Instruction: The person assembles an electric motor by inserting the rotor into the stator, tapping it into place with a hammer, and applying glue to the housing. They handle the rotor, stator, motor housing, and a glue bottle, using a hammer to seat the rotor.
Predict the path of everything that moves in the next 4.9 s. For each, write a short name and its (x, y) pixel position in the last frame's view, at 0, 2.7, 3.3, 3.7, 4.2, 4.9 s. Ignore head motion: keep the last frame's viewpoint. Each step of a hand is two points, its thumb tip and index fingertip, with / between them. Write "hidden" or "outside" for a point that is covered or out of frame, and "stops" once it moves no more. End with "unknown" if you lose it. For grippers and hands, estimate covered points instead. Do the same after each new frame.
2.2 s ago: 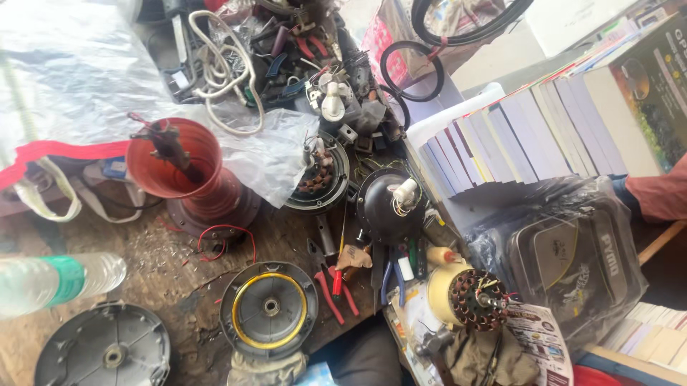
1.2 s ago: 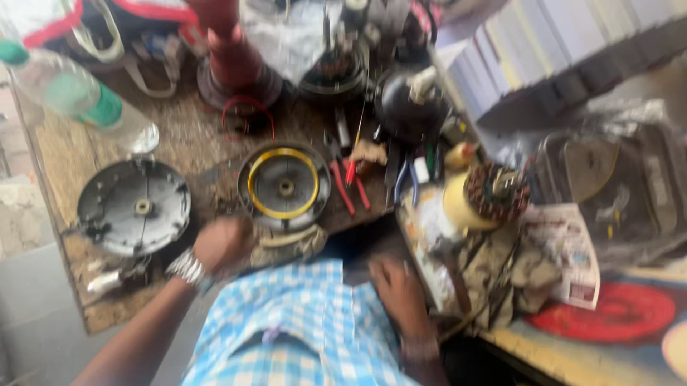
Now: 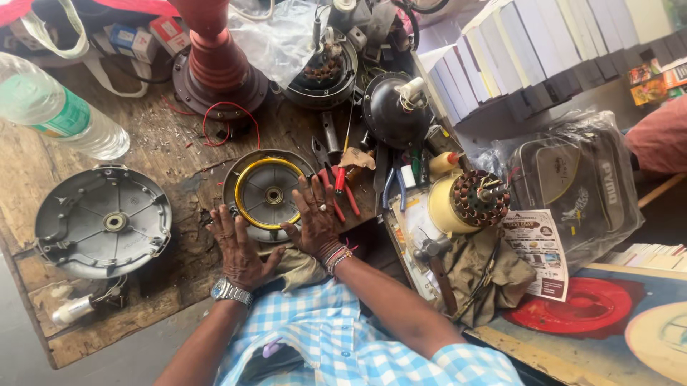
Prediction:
small beige cloth rag: (295, 269) (295, 269) (295, 269) (284, 246) (329, 222) (319, 195)
left hand: (285, 247)/(239, 215) (290, 224)/(244, 181) (288, 227)/(240, 189) (283, 275)/(292, 253) (326, 263)/(332, 234) (304, 202)/(300, 177)
right hand: (278, 221)/(292, 186) (561, 257)/outside (520, 241)/(596, 211) (310, 259)/(309, 243) (335, 239)/(331, 217) (318, 212)/(307, 201)

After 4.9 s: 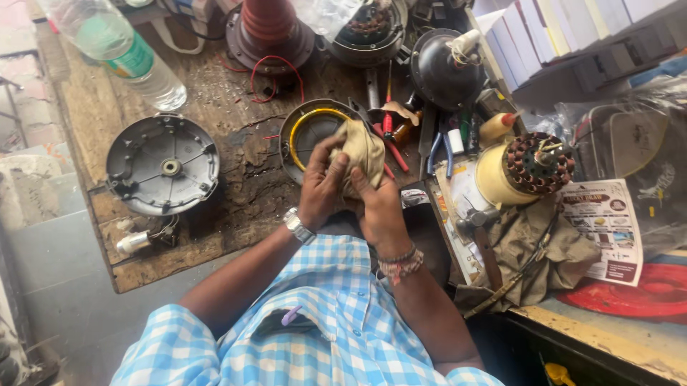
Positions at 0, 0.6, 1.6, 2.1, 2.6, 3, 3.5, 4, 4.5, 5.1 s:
small beige cloth rag: (361, 155) (306, 173) (258, 210) stops
copper-wound stator with shaft and wires: (538, 163) (538, 163) (538, 163) (538, 163) (538, 163) (538, 163) (538, 163) (535, 160) (428, 188) (340, 205)
left hand: (346, 161)/(343, 136) (300, 171)/(296, 154) (335, 186)/(319, 151) (342, 184)/(322, 151) (340, 182)/(319, 143) (282, 238)/(274, 215) (268, 222)/(268, 216) (278, 218)/(262, 197) (365, 253)/(361, 166) (337, 237)/(336, 158)
right hand: (359, 171)/(348, 161) (339, 203)/(336, 199) (362, 216)/(360, 211) (401, 185)/(400, 181) (406, 173)/(408, 169) (383, 212)/(383, 207) (470, 205)/(476, 198) (551, 141)/(564, 140) (437, 166)/(436, 157) (332, 169)/(340, 139)

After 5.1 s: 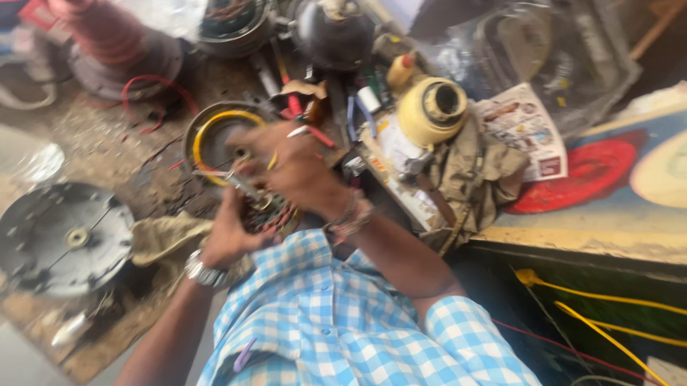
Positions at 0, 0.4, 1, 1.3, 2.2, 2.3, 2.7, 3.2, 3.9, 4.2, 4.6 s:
grey motor housing with yellow inner ring: (230, 146) (230, 146) (230, 146) (230, 146) (228, 143) (226, 142) (229, 139) (227, 137) (229, 161) (220, 162) (220, 162)
copper-wound stator with shaft and wires: (268, 209) (275, 177) (314, 183) (323, 181) (335, 169) (331, 169) (325, 175) (315, 184) (332, 176) (329, 179) (324, 181)
left hand: (281, 240)/(251, 162) (270, 196)/(250, 157) (233, 143)/(246, 145) (196, 158)/(201, 162) (224, 172)/(201, 168) (226, 175)/(200, 168) (232, 172)/(202, 168) (240, 175)/(201, 175) (212, 190)/(171, 171) (253, 171)/(246, 153) (231, 169)/(247, 163)
right hand: (244, 177)/(239, 144) (270, 243)/(289, 142) (313, 205)/(328, 141) (319, 202)/(340, 142) (311, 200)/(354, 132) (307, 201)/(350, 131) (298, 206)/(345, 136) (288, 220)/(333, 146) (329, 191)/(347, 136) (325, 198)/(343, 138) (323, 197)/(336, 138)

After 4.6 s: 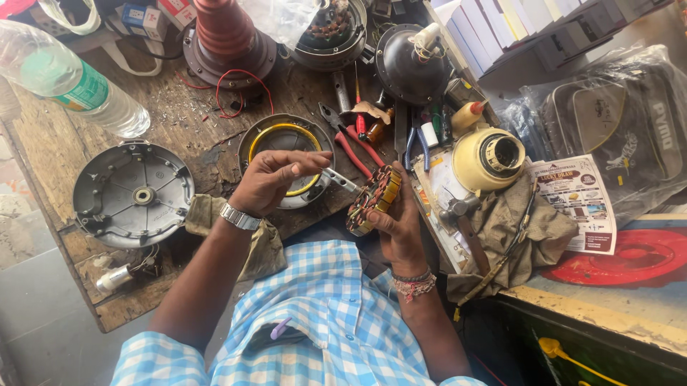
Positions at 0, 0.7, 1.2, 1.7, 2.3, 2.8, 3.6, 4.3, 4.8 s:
grey motor housing with yellow inner ring: (286, 161) (286, 161) (286, 161) (286, 161) (286, 161) (286, 161) (292, 157) (310, 154) (321, 160)
copper-wound stator with shaft and wires: (374, 200) (375, 204) (375, 207) (380, 210) (377, 205) (380, 202) (381, 203) (383, 192) (372, 185)
left hand: (297, 169)/(311, 167) (305, 172)/(302, 181) (304, 169)/(314, 153) (295, 165)/(294, 176) (297, 149)/(286, 169) (301, 157)/(290, 178) (271, 157)/(257, 152) (300, 155)/(275, 126) (321, 163)/(298, 136)
right hand: (371, 216)/(393, 163) (377, 220)/(391, 164) (379, 226)/(390, 170) (386, 230)/(396, 172) (367, 230)/(396, 167) (369, 223)/(400, 166) (364, 222)/(401, 166) (355, 213)/(403, 162) (344, 210)/(394, 156)

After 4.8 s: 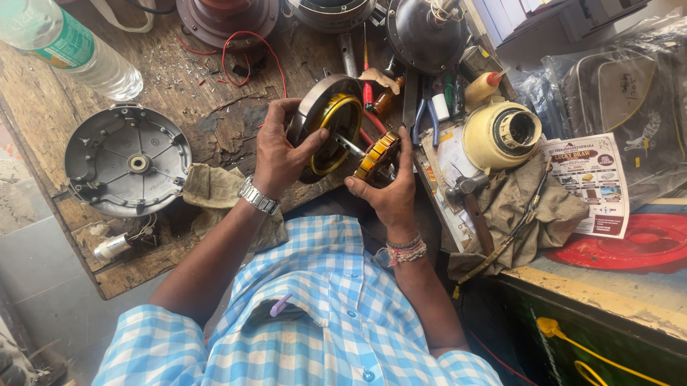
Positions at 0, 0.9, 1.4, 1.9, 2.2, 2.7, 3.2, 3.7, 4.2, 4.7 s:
grey motor housing with yellow inner ring: (326, 129) (329, 128) (307, 128) (323, 133) (325, 132) (329, 104) (307, 124) stops
copper-wound stator with shaft and wires: (378, 159) (339, 137) (308, 133) (324, 146) (327, 152) (331, 74) (306, 119) (310, 118) (309, 119) (315, 123)
left hand: (326, 132)/(302, 103) (312, 128)/(301, 112) (248, 111)/(251, 99) (312, 153)/(269, 109) (316, 158)/(274, 113) (214, 71)/(291, 77) (266, 132)/(283, 116) (279, 128)/(283, 110) (277, 122)/(269, 105) (283, 122)/(271, 102)
right hand: (348, 183)/(403, 128) (306, 171)/(366, 104) (349, 146)/(352, 118) (336, 156)/(370, 112) (339, 161)/(376, 116) (337, 143)/(367, 122) (372, 145)/(370, 120) (344, 135)/(346, 113) (371, 133)/(354, 109) (369, 103)/(370, 93)

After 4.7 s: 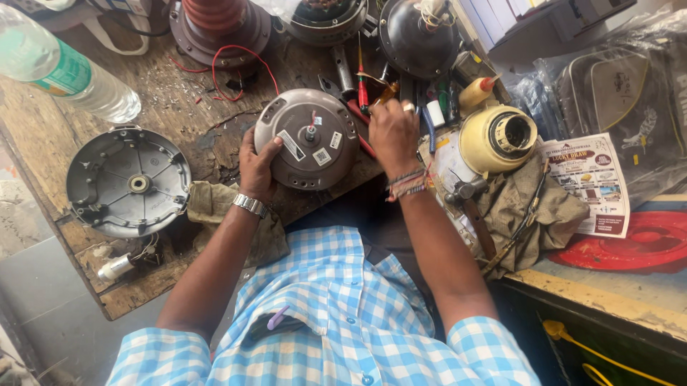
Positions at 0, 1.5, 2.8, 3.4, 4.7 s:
copper-wound stator with shaft and wires: (310, 136) (311, 134) (314, 130) (310, 129) (292, 147)
short steel pipe: (342, 71) (387, 167) (379, 159) (379, 159) hidden
left hand: (279, 137)/(266, 117) (281, 138)/(267, 122) (286, 128)/(271, 114) (283, 130)/(269, 117) (286, 142)/(282, 127)
right hand: (364, 114)/(364, 104) (377, 169)/(384, 152) (322, 122)/(321, 114) (303, 132)/(307, 116) (367, 164)/(370, 139)

